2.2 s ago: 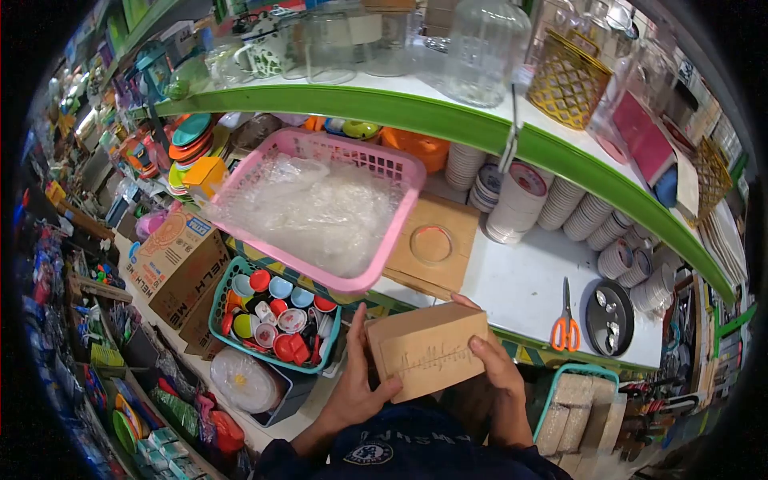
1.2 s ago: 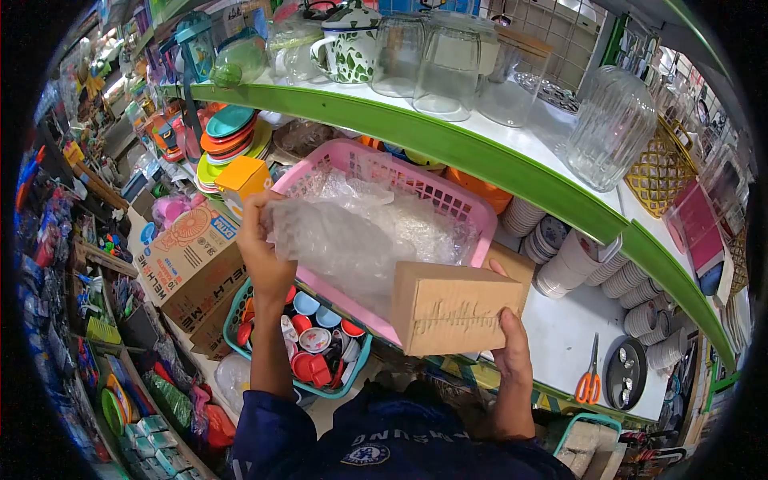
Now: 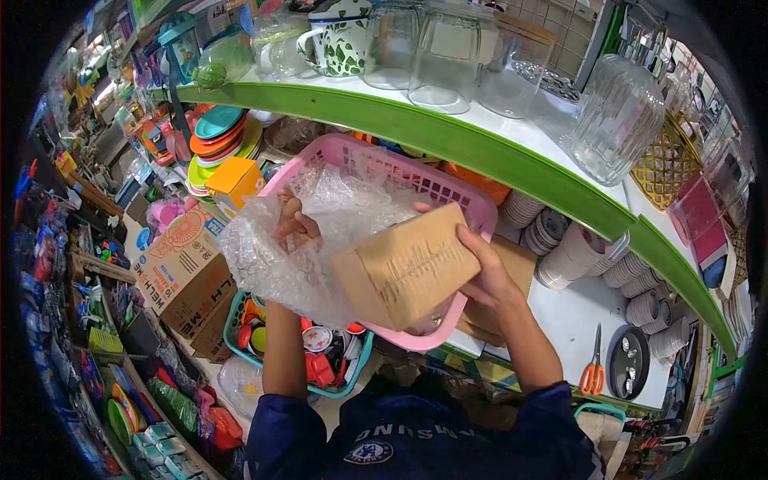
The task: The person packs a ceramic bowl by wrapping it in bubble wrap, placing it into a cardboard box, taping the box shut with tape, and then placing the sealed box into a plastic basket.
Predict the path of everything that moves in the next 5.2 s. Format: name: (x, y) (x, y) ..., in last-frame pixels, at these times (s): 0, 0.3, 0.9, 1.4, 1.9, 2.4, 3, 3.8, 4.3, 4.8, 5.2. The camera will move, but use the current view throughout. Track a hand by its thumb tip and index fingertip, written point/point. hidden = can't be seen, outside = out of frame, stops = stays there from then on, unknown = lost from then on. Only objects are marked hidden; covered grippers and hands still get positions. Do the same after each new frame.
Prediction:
brown cardboard box: (406, 266) (372, 243) (465, 216) (527, 238) (583, 283) (639, 305) (629, 287) (625, 290) (646, 311) (613, 348) (596, 362)
bubble wrap sheet: (294, 262) (295, 276) (353, 251) (363, 237) (436, 267) (545, 339) (554, 336) (565, 335) (547, 355) (564, 331) (578, 314)
left hand: (258, 206)/(279, 190) (265, 202)/(284, 183) (256, 208)/(265, 221) (234, 207)/(245, 227) (307, 248)/(319, 240) (480, 370)/(483, 356) (521, 436)/(487, 439) (572, 361)/(581, 337) (588, 337)/(587, 312) (581, 316)/(588, 298) (573, 331)/(581, 321)
right hand: (458, 225)/(418, 210) (424, 203)/(381, 212) (525, 211)/(493, 198) (579, 243)/(552, 226) (624, 287)/(602, 269) (661, 314)/(652, 299) (653, 280)/(644, 272) (657, 278)/(644, 272) (665, 314)/(652, 299) (633, 358)/(617, 345) (616, 363)/(605, 352)

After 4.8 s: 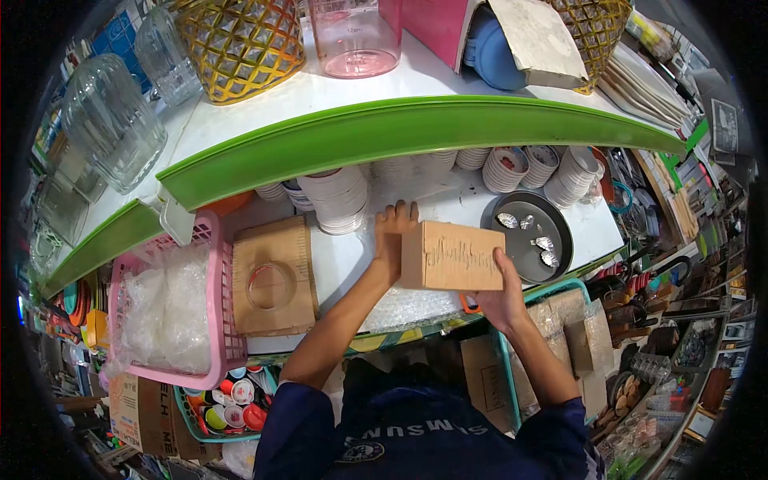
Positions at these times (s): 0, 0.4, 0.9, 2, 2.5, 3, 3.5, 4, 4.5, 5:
brown cardboard box: (452, 257) (440, 287) (411, 292) (418, 290) (419, 290) (417, 292) (417, 293) (417, 291) (418, 293) (422, 318)
bubble wrap sheet: (408, 258) (408, 233) (406, 236) (414, 236) (404, 230) (404, 230) (404, 230) (403, 232) (402, 234) (402, 246)
orange-handled scissors: (468, 300) (468, 300) (468, 300) (467, 268) (478, 261) (485, 262) stops
left hand: (415, 232)/(411, 208) (411, 255)/(418, 237) (417, 243)/(419, 239) (414, 238)/(415, 226) (411, 326)/(408, 282) (408, 342)/(395, 297) (406, 332)/(392, 300) (401, 325)/(395, 298) (400, 327)/(393, 296) (408, 358)/(393, 307)
right hand: (498, 250)/(470, 243) (474, 271)/(460, 260) (436, 279)/(440, 260) (466, 271)/(471, 257) (472, 303)/(481, 273) (455, 317)/(463, 271) (447, 326)/(435, 291) (447, 318)/(439, 285) (446, 320)/(438, 288) (455, 346)/(439, 302)

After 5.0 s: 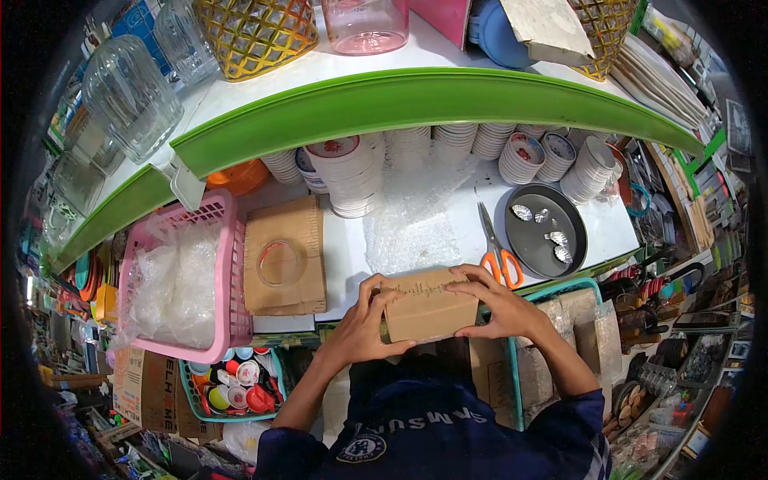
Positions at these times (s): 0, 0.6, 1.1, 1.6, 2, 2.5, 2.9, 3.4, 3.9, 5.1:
brown cardboard box: (430, 305) (426, 289) (425, 283) (425, 277) (422, 262) (426, 274) (434, 287) (436, 277) (438, 279) (429, 275)
bubble wrap sheet: (412, 228) (410, 223) (408, 220) (407, 217) (408, 218) (409, 232) (410, 245) (413, 241) (416, 238) (418, 250)
left hand: (412, 345)/(400, 291) (407, 313)/(388, 264) (403, 304)/(382, 255) (406, 300)/(388, 251) (425, 309)/(445, 279) (426, 310)/(446, 271) (437, 317)/(448, 268) (439, 306)/(443, 253) (438, 307)/(437, 255) (414, 286)/(391, 246)
right hand: (461, 335)/(447, 288) (456, 306)/(446, 260) (453, 298)/(444, 262) (451, 286)/(440, 253) (448, 262)/(434, 238) (446, 258)/(433, 254) (443, 253)/(439, 255) (444, 239)/(438, 240) (458, 306)/(444, 243) (452, 283)/(451, 236)

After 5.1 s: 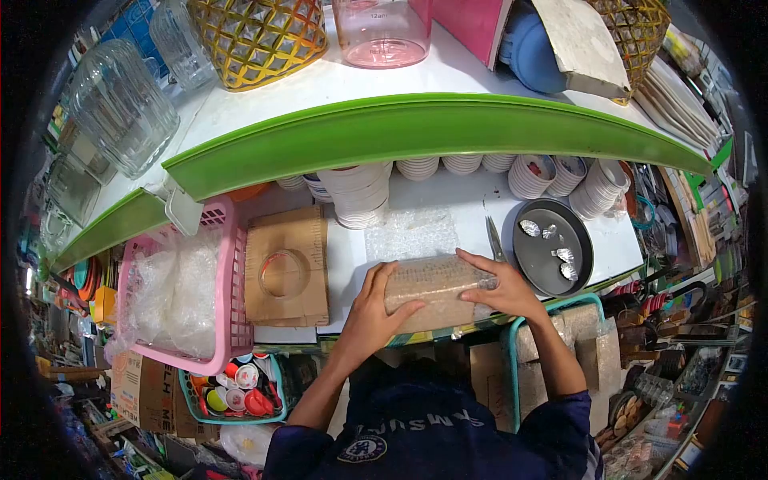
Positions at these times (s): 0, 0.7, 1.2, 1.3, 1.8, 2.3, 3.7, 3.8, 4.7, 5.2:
brown cardboard box: (434, 292) (428, 275) (424, 270) (424, 271) (426, 273) (431, 305) (428, 271) (427, 270) (434, 342) (438, 414)
bubble wrap sheet: (425, 269) (424, 261) (423, 259) (422, 260) (424, 262) (428, 296) (425, 271) (424, 270) (428, 339) (433, 413)
left hand: (420, 305)/(397, 263) (412, 261)/(379, 260) (408, 251)/(374, 264) (408, 252)/(374, 264) (406, 252)/(375, 260) (418, 323)/(411, 278) (425, 317)/(415, 301) (434, 340)/(424, 316) (424, 350)/(419, 327) (434, 400)/(451, 364)
right hand: (459, 303)/(458, 253) (455, 253)/(466, 268) (450, 243)/(456, 236) (454, 238)/(456, 220) (453, 304)/(439, 236) (461, 334)/(443, 265) (451, 264)/(460, 256) (451, 262)/(459, 255) (476, 340)/(462, 302) (487, 422)/(477, 380)

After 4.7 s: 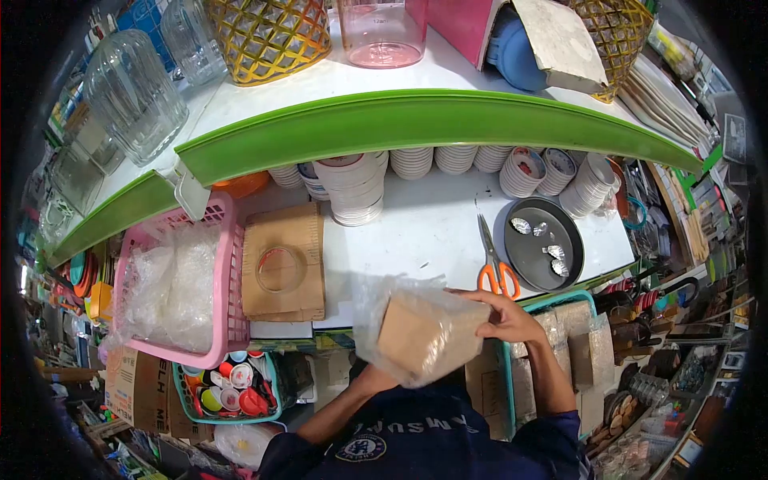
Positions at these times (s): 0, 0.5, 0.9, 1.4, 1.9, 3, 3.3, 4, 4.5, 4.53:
brown cardboard box: (428, 335) (433, 405) (439, 398) (500, 398) (561, 379) (575, 371) stops
bubble wrap sheet: (422, 332) (429, 404) (435, 393) (499, 393) (561, 377) (575, 369) stops
left hand: (418, 344)/(413, 321) (430, 392)/(446, 355) (435, 404)/(463, 367) (470, 409)/(492, 368) (552, 366)/(551, 351) (566, 364)/(547, 353) (567, 362)/(546, 352) (566, 360)/(547, 348) (562, 362)/(550, 336) (561, 362)/(550, 334)
right hand: (470, 331)/(455, 295) (482, 412)/(472, 369) (463, 438)/(460, 399) (508, 429)/(513, 403) (571, 399)/(575, 388) (586, 384)/(593, 388) (569, 392)/(590, 389) stops

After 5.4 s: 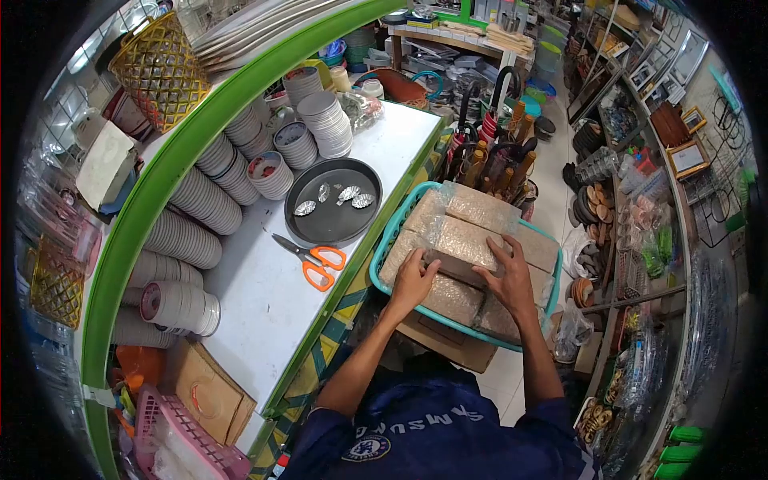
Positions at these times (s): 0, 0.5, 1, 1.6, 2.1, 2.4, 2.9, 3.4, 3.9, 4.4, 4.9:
brown cardboard box: (466, 250) (466, 251) (468, 252) (471, 247) (472, 248) (472, 247) (471, 250) (467, 251) (466, 253) (450, 282) (445, 290)
bubble wrap sheet: (463, 248) (463, 250) (466, 250) (471, 247) (472, 248) (472, 247) (471, 250) (465, 250) (464, 251) (448, 281) (443, 289)
left hand: (438, 262)/(425, 249) (434, 262)/(416, 243) (442, 268)/(417, 233) (459, 261)/(453, 223) (460, 262)/(453, 226) (463, 263)/(453, 225) (461, 266)/(450, 223) (458, 271)/(435, 221) (449, 276)/(420, 229) (424, 299)/(411, 275) (421, 308)/(405, 276)
right hand: (475, 270)/(491, 240) (471, 278)/(492, 240) (479, 260)/(501, 230) (495, 233)/(494, 197) (493, 235)/(492, 200) (493, 234)/(492, 201) (490, 229)/(501, 197) (480, 287)/(483, 243) (483, 287)/(483, 235) (469, 317)/(466, 263) (462, 324)/(461, 272)

